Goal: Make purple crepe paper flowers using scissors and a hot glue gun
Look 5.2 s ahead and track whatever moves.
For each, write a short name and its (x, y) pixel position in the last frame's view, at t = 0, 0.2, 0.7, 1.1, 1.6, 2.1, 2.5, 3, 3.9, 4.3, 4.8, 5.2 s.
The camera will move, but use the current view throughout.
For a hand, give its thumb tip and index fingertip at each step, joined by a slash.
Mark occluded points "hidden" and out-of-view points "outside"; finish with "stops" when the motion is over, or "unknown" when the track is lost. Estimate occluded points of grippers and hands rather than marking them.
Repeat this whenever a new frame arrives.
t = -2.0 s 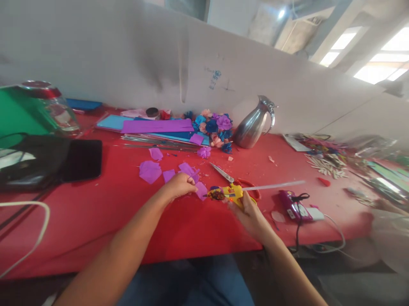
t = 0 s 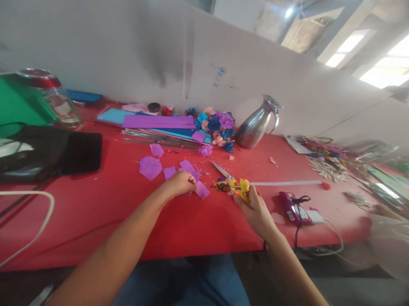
yellow hot glue gun: (236, 186) (228, 193) (230, 195) (229, 193) (234, 190) (246, 174) (253, 166) stops
purple crepe paper petal: (202, 190) (201, 189) (201, 190) (202, 190) (202, 190) (200, 177) (200, 182) (208, 158) (207, 158) stops
thin purple-tipped flower stem: hidden hidden hidden hidden hidden (191, 168) (190, 171) (192, 155) (194, 155) (198, 159) (197, 164) (198, 166)
left hand: (195, 190)/(192, 193) (195, 190)/(191, 192) (195, 190)/(191, 193) (195, 190)/(191, 193) (196, 190)/(191, 193) (196, 179)/(192, 180) (196, 181)/(193, 181) (195, 160)/(195, 163) (197, 162)/(194, 163) (201, 164)/(194, 167) (202, 167)/(196, 166) (203, 168)/(197, 167)
right hand: (235, 195)/(240, 196) (229, 201)/(232, 199) (230, 202)/(233, 202) (230, 201)/(234, 200) (235, 197)/(239, 197) unknown

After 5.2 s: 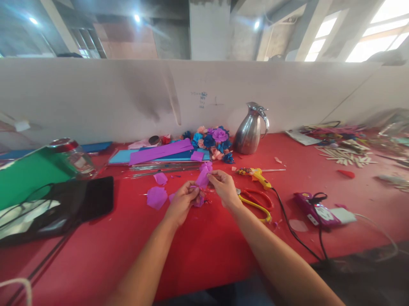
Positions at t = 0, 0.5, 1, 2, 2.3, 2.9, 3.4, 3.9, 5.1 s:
right hand: (207, 175)/(208, 177) (207, 175)/(208, 177) (207, 176)/(208, 178) (202, 181)/(204, 185) stops

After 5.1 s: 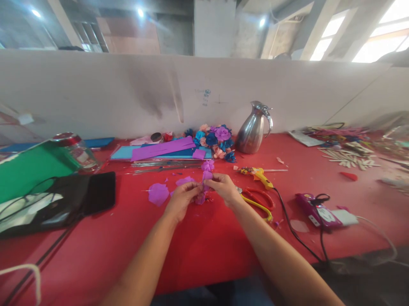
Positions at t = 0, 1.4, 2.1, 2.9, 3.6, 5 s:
purple crepe paper petal: (206, 178) (207, 180) (207, 179) (206, 179) (206, 179) (194, 177)
left hand: (205, 187)/(203, 191) (204, 187)/(203, 189) (205, 190)/(204, 192) (204, 190)/(203, 193) (204, 190)/(203, 192) (198, 186)/(194, 188)
right hand: (204, 182)/(206, 185) (205, 182)/(206, 186) (205, 183)/(204, 186) (203, 184)/(201, 184) (203, 185)/(203, 177) (194, 191)/(192, 194)

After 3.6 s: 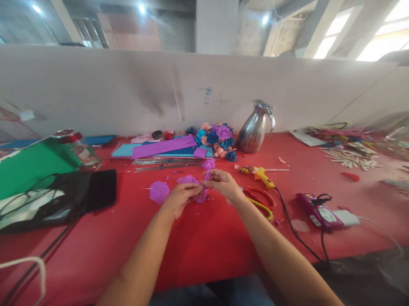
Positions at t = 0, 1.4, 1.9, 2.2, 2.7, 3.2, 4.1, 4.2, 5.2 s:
purple crepe paper petal: (207, 178) (195, 175) (195, 173) (195, 171) (195, 171) (195, 173) (199, 173) (200, 173) (202, 172)
thin purple-tipped flower stem: (204, 185) (195, 183) (196, 181) (196, 181) (196, 180) (196, 181) (199, 182) stops
left hand: (205, 188)/(204, 190) (199, 184)/(195, 186) (199, 183)/(197, 182) (198, 182)/(195, 180) (199, 182)/(198, 181) (199, 183)/(197, 184) (200, 183)/(199, 185) (200, 183)/(199, 185) (203, 185)/(203, 185)
right hand: (204, 183)/(204, 176) (195, 190)/(192, 192) (196, 189)/(193, 191) (196, 188)/(194, 190) (197, 188)/(194, 190) (196, 188)/(196, 191) (202, 180)/(202, 183) stops

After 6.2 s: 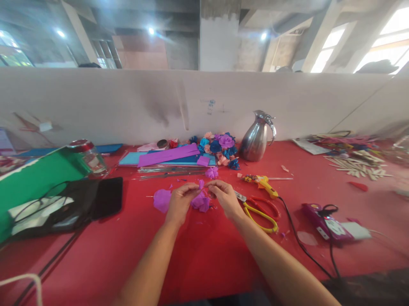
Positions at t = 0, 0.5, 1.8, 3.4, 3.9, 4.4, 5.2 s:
yellow hot glue gun: (261, 181) (261, 181) (261, 181) (261, 181) (258, 180) (250, 180) (229, 180)
purple crepe paper petal: (201, 184) (207, 180) (208, 180) (199, 175) (190, 173) (192, 175) (199, 177)
thin purple-tipped flower stem: (200, 190) (204, 188) (206, 188) (196, 185) (188, 183) (190, 184) (196, 186)
left hand: (201, 191)/(200, 189) (205, 191)/(204, 192) (207, 192)/(206, 193) (198, 186)/(196, 184) (190, 184)/(189, 183) (192, 185)/(191, 184) (197, 188)/(196, 188)
right hand: (210, 188)/(205, 188) (207, 188)/(206, 191) (208, 190)/(207, 192) (214, 182)/(212, 187) (261, 186)/(268, 188) unknown

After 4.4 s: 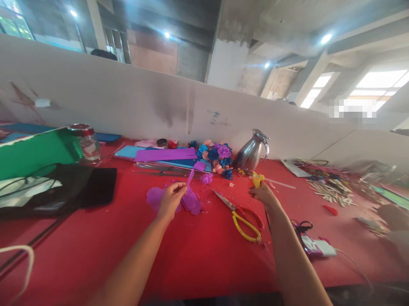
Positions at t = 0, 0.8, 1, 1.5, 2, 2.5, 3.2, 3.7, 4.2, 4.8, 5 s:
yellow hot glue gun: (243, 189) (226, 186) (223, 186) (221, 187) (236, 190) (248, 192) (253, 194) stops
purple crepe paper petal: (190, 177) (197, 180) (197, 180) (199, 181) (198, 181) (200, 177) (204, 180) (204, 180) (202, 181) stops
thin purple-tipped flower stem: (187, 185) (193, 188) (193, 188) (194, 188) (193, 189) (195, 187) (198, 188) stops
left hand: (189, 187)/(187, 186) (193, 190)/(192, 190) (194, 190)/(193, 191) (196, 190)/(194, 191) (195, 190)/(193, 191) (197, 190)/(194, 189) (200, 190)/(200, 189) stops

